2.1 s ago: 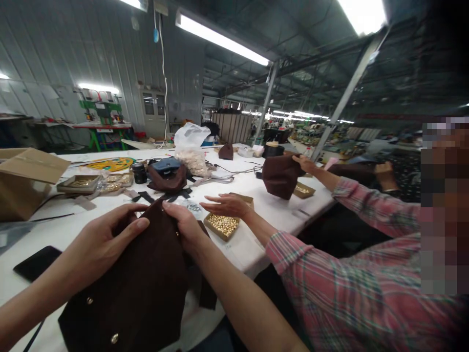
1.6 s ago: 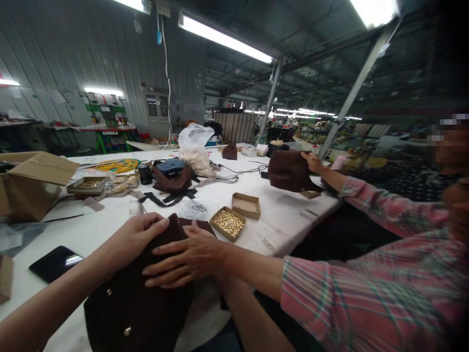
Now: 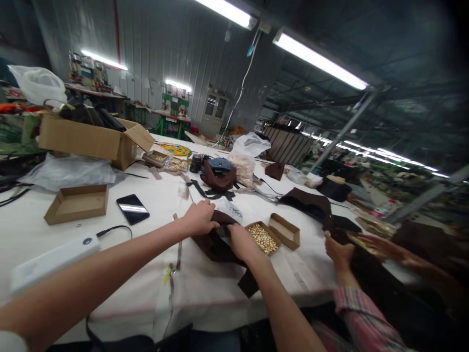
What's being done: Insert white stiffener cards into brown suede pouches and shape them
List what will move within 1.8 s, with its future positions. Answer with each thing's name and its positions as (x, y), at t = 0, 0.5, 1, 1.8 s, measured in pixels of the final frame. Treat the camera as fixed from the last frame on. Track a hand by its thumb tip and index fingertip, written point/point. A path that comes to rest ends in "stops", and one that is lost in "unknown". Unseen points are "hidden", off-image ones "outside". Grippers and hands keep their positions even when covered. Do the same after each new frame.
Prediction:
brown suede pouch with blue lining: (222, 242) (218, 247) (218, 249) (227, 252)
left hand: (217, 226)/(212, 214) (211, 225)/(212, 225) (223, 266)/(225, 266) (218, 258)/(215, 254)
right hand: (235, 239)/(225, 235) (236, 248)/(230, 246) (242, 254)/(238, 251) (223, 265)/(215, 262)

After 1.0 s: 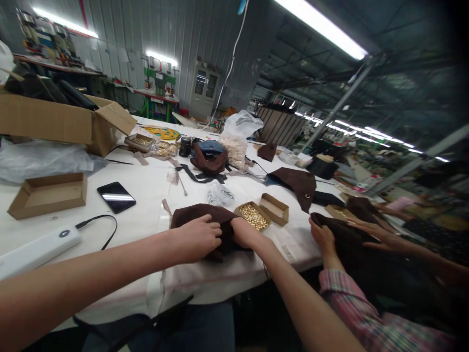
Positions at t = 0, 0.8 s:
left hand: (212, 246)/(214, 246) (206, 239)/(203, 235)
right hand: (233, 233)/(229, 230) (213, 245)/(206, 242)

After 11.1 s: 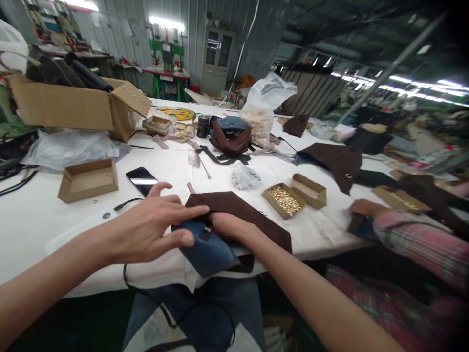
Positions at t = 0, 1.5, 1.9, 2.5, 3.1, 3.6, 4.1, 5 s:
brown suede pouch with blue lining: (227, 230) (218, 216) (222, 226) (217, 224) (203, 236) (208, 243) (210, 238) (205, 238)
white stiffener card: hidden hidden (217, 234) (215, 234) (202, 241) (215, 250) (218, 246) (211, 238)
left hand: (194, 241)/(206, 219) (156, 235)/(169, 222) (172, 232)/(162, 241) (158, 231)/(155, 235) (156, 224)/(177, 220) (163, 234)/(178, 234) (153, 231)/(165, 235) (155, 242)/(162, 243)

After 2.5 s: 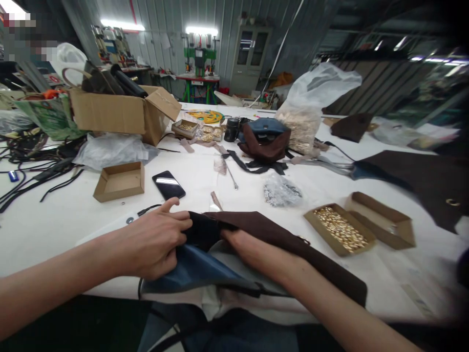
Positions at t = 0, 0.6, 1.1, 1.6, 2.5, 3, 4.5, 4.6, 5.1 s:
brown suede pouch with blue lining: (245, 256) (226, 268) (232, 279) (235, 273) (229, 272) (213, 272) (216, 277) (221, 280) (234, 287)
white stiffener card: (242, 266) (225, 272) (240, 288) (245, 283) (236, 271) (222, 274) (234, 246) (237, 246) (245, 262)
left hand: (174, 255)/(170, 261) (173, 242)/(196, 241) (180, 255)/(197, 259) (169, 251)/(182, 259) (170, 264)/(178, 268) (170, 269)/(184, 269) (194, 253)/(192, 239) (190, 254)/(192, 244) (197, 281)/(193, 285)
right hand: (241, 237)/(223, 237) (234, 265)/(223, 258) (238, 269)/(237, 269) (233, 259)/(235, 259) (208, 246)/(202, 249) (209, 249)/(202, 253) (187, 225)/(174, 209) (189, 230)/(177, 218) (195, 242)/(195, 243)

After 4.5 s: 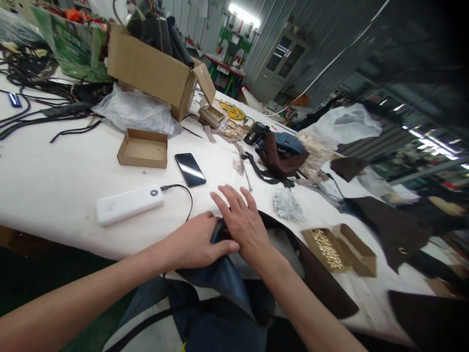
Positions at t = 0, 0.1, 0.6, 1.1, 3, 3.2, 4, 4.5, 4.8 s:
brown suede pouch with blue lining: (256, 269) (259, 272) (270, 280) (299, 335) outside outside (320, 303) (292, 292) (397, 330)
white stiffener card: (277, 246) (280, 247) (284, 262) hidden hidden hidden hidden hidden hidden
left hand: (238, 243)/(228, 229) (232, 243)/(228, 233) (251, 270)/(242, 272) (258, 258)/(258, 248) outside outside (351, 262)/(352, 258) (350, 257)/(345, 255) (379, 266)/(369, 267)
right hand: (223, 214)/(214, 195) (222, 219)/(212, 204) (221, 231)/(219, 232) (279, 274)/(268, 267) unknown

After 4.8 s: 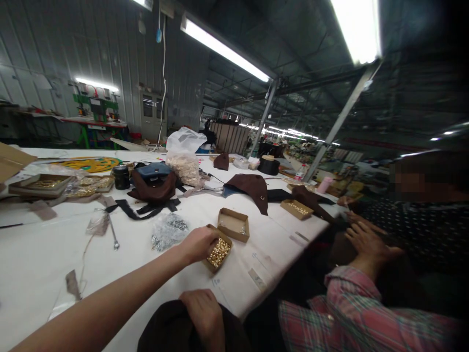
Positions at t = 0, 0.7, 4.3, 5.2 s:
brown suede pouch with blue lining: (187, 330) outside outside outside
left hand: (216, 242)/(214, 247) outside (129, 306)/(130, 300) (121, 337)/(118, 326)
right hand: (308, 254)/(290, 257) outside (133, 326)/(94, 268) (143, 309)/(150, 285)

